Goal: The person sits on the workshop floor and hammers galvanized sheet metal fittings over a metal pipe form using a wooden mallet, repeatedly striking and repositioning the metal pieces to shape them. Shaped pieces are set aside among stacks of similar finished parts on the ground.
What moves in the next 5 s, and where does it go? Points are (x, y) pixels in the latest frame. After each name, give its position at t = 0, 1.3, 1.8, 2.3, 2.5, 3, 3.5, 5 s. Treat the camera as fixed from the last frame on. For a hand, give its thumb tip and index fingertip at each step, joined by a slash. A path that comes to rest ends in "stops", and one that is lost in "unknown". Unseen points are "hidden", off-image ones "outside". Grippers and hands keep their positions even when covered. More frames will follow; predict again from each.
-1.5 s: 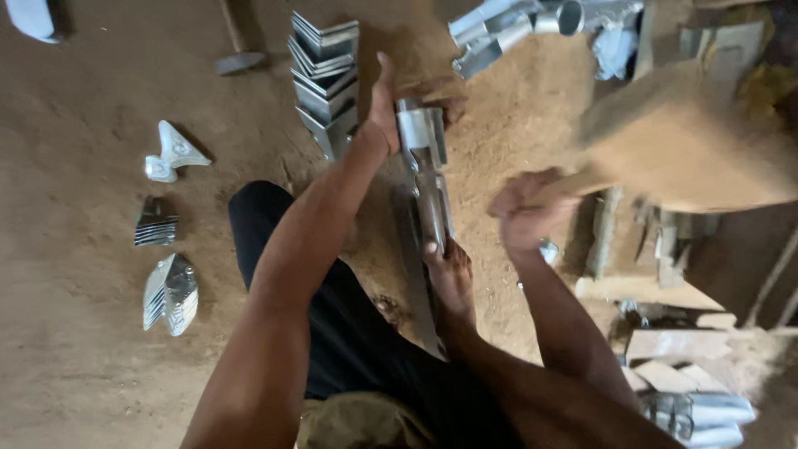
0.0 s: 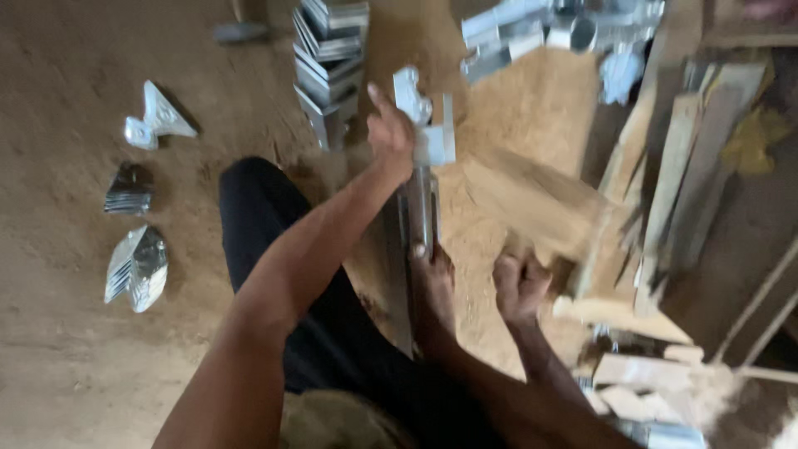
wooden mallet: (539, 207) (481, 155) (618, 176) (698, 328) (458, 186) (578, 168) (633, 167) (667, 213)
galvanized sheet metal fitting: (426, 122) (412, 117) (418, 125) (419, 120) (416, 109) (418, 127) (419, 125) (521, 242)
galvanized sheet metal fitting: (327, 122) (327, 122) (327, 122) (327, 122) (327, 122) (327, 122) (327, 122) (424, 157)
left hand: (373, 87)/(390, 115) (390, 80)/(436, 102) (375, 85)/(438, 108) (393, 92)/(411, 107) (394, 92)/(410, 108) (389, 89)/(444, 118) (393, 84)/(433, 120) (398, 81)/(400, 98)
right hand: (514, 262)/(505, 265) (509, 206)/(497, 226) (541, 255)/(532, 251) (580, 299)/(564, 274) (478, 254)/(487, 240) (524, 257)/(517, 267) (539, 244)/(522, 239) (565, 261)/(550, 254)

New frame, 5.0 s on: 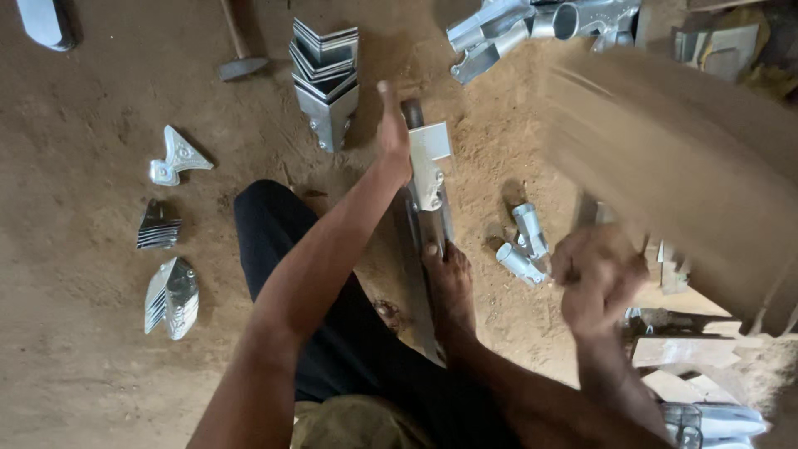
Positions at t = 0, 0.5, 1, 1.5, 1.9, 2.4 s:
wooden mallet: (673, 181) (653, 226) (517, 89) (597, 134) (536, 174) (538, 169)
galvanized sheet metal fitting: (429, 162) (423, 161) (417, 156) (425, 147) (408, 86) (424, 128)
left hand: (394, 93)/(398, 109) (363, 82)/(401, 109) (371, 70)/(443, 93) (379, 61)/(450, 83) (433, 94)/(420, 98) (386, 100)/(374, 108)
right hand: (578, 243)/(562, 238) (533, 203)/(523, 206) (513, 190)/(506, 190) (539, 178)/(516, 184) (531, 228)/(518, 254) (528, 233)/(516, 257)

